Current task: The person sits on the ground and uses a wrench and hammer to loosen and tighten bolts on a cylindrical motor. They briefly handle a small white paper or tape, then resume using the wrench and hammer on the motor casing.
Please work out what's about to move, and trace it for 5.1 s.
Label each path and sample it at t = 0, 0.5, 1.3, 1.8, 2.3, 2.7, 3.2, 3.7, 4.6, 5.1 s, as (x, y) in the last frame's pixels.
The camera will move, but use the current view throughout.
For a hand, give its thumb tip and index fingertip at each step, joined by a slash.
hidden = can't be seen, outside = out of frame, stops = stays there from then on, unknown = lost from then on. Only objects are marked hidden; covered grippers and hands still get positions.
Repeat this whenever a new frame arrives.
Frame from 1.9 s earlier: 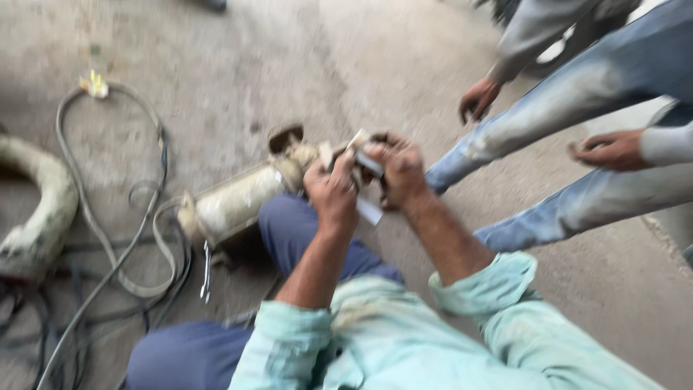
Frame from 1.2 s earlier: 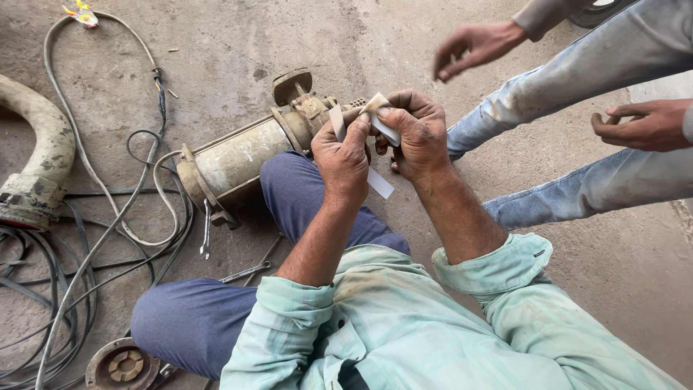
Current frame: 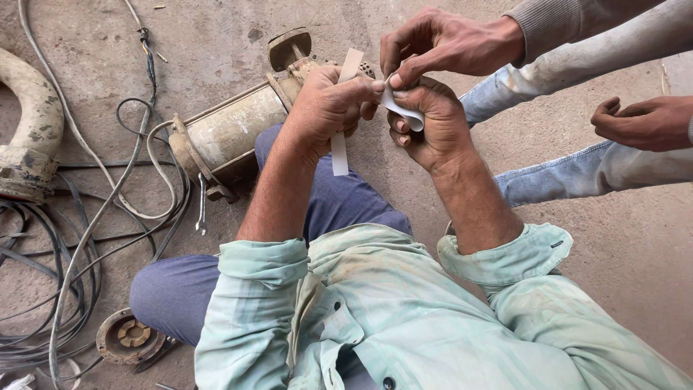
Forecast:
narrow white paper strip: (340, 135) (343, 137) (346, 100) (345, 158) (345, 162) (345, 173) (350, 166) (358, 172) stops
wider white backing paper: (403, 110) (402, 110) (390, 117) (389, 120) (387, 121) (380, 134) (385, 127) (385, 125) (379, 131) (384, 134)
left hand: (376, 85)/(372, 98) (379, 89)/(372, 102) (371, 107)/(368, 114) (368, 105)/(368, 113) (366, 107)/(366, 115) (363, 121)/(363, 130) (367, 112)/(370, 112) (369, 110)/(370, 112) (362, 117)/(364, 118) (371, 117)/(372, 120)
right hand: (402, 89)/(397, 88) (402, 93)/(396, 94) (393, 108)/(387, 106) (389, 109)/(384, 103) (387, 113)/(382, 108) (380, 125)/(376, 120) (384, 117)/(382, 117) (384, 116)/(383, 116) (379, 124)/(376, 122) (385, 129)/(384, 127)

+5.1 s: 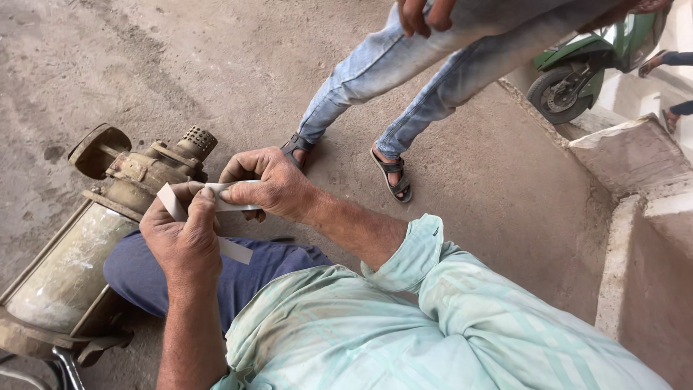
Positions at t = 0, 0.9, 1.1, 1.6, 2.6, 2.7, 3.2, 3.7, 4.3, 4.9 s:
narrow white paper strip: (225, 247) (187, 194) (224, 258) (182, 206) (211, 275) (211, 273) (173, 251) (160, 268) (178, 270) (191, 254)
wider white backing paper: (230, 197) (254, 192) (252, 198) (250, 196) (231, 202) (229, 205) (198, 200) (224, 220) (196, 268) (204, 255)
left hand: (204, 189)/(208, 190) (220, 186)/(226, 185) (222, 193)/(228, 189) (216, 197)/(225, 192) (196, 206)/(195, 194) (192, 208)/(193, 197) (102, 234)/(147, 193) (82, 252)/(130, 208) (139, 243)/(148, 211) (170, 264)/(168, 241)
right hand: (227, 193)/(225, 190) (251, 185)/(247, 186) (246, 188)/(243, 184) (241, 191)/(238, 189) (214, 192)/(211, 192) (209, 197)/(203, 195) (199, 195)/(201, 176) (208, 222)/(218, 204) (198, 274)/(201, 267) (184, 251)/(196, 239)

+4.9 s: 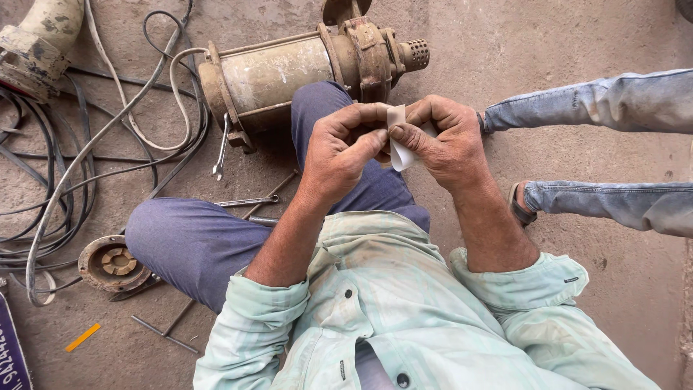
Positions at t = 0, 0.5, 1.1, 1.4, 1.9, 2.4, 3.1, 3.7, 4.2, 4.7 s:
narrow white paper strip: (397, 138) (398, 135) (397, 111) (391, 116) (395, 120) (393, 121) (354, 145) (348, 162) (323, 138) (327, 152)
wider white backing paper: (403, 146) (401, 143) (420, 108) (413, 110) (421, 115) (421, 120) (392, 120) (350, 163) (325, 134) (325, 145)
left hand: (382, 132)/(392, 114) (378, 123)/(388, 126) (404, 138)/(389, 91) (401, 141)/(387, 93) (404, 139)/(392, 100) (400, 136)/(388, 98) (331, 143)/(331, 142) (319, 143)/(306, 144) (298, 138)/(285, 114) (307, 150)/(289, 116)
right hand: (398, 131)/(406, 130) (398, 135)/(422, 119) (396, 105)/(418, 54) (388, 107)/(410, 50) (398, 115)/(422, 64) (406, 107)/(423, 68) (395, 88)/(396, 78) (338, 142)/(336, 130) (351, 140)/(352, 123) (361, 143)/(358, 129)

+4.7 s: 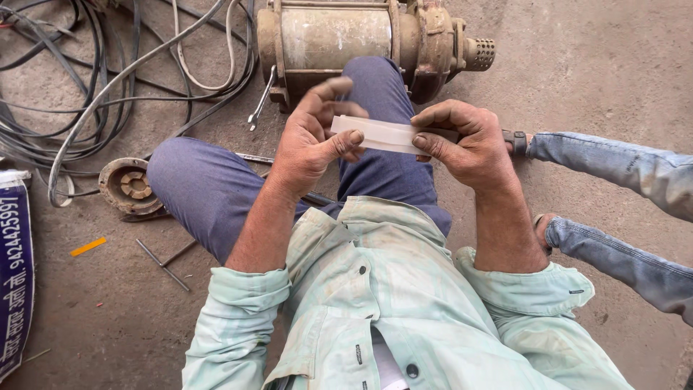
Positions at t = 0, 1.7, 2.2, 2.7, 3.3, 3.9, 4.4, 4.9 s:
steel-handled hammer: (317, 199) (317, 199) (317, 199) (317, 199) (317, 199) (317, 199) (317, 199) (301, 157)
right hand: (417, 139)/(417, 123) (398, 65)/(400, 52) (453, 66)/(454, 57) (429, 68)/(458, 39) (433, 92)/(447, 39) (424, 95)/(437, 45) (437, 69)/(432, 20) (421, 82)/(433, 37)

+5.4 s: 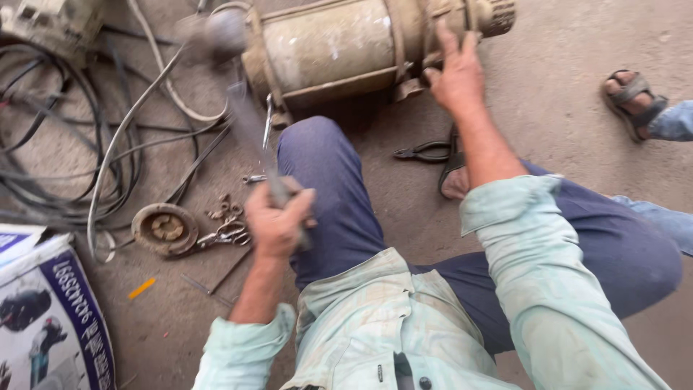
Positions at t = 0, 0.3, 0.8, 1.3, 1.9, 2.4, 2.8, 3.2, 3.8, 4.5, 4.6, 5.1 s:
steel-handled hammer: (254, 135) (348, 130) (412, 128) (436, 102) (449, 111) (443, 106) (592, 87) (574, 85) (565, 92) (624, 88) (567, 79) (623, 92)
left hand: (307, 192)/(298, 191) (381, 191)/(375, 186) (275, 116)/(257, 108) (274, 113)/(267, 100) (273, 117)/(269, 105) stops
right hand: (429, 71)/(443, 24) (403, 99)/(393, 107) (401, 153)/(415, 151) (422, 124)/(440, 125) (430, 137)/(447, 129) (441, 119)/(462, 111) (524, 87)/(553, 95) (524, 93)/(542, 94) (511, 111)/(535, 114) (543, 89)/(562, 95) (499, 100)/(519, 101) (545, 92)/(567, 100)

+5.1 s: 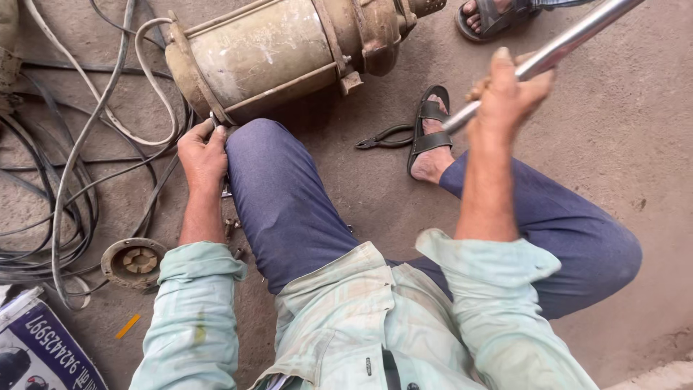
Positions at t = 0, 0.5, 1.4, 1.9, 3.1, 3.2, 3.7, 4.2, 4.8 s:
steel-handled hammer: (552, 52) (407, 99) (388, 121) hidden (370, 136) (370, 135) (350, 167) stops
small open-ended wrench: hidden hidden (291, 223) (291, 228) (232, 217) (228, 216) (159, 221) (345, 98) (380, 79)
left hand: (221, 128)/(217, 119) (221, 129)/(217, 118) (212, 216)/(211, 218) (299, 223)/(278, 221) (255, 202)/(239, 210) (255, 203)/(238, 210) (171, 205)/(163, 208) (249, 146)/(212, 126) (219, 136)/(209, 121)
right hand: (482, 63)/(506, 67) (385, 134)/(397, 132) (369, 146)/(371, 142) (364, 139)/(362, 140) (348, 165)/(349, 154) (347, 164)/(348, 151) (275, 153)/(276, 133) (342, 93)/(337, 90) (383, 80)/(383, 78)

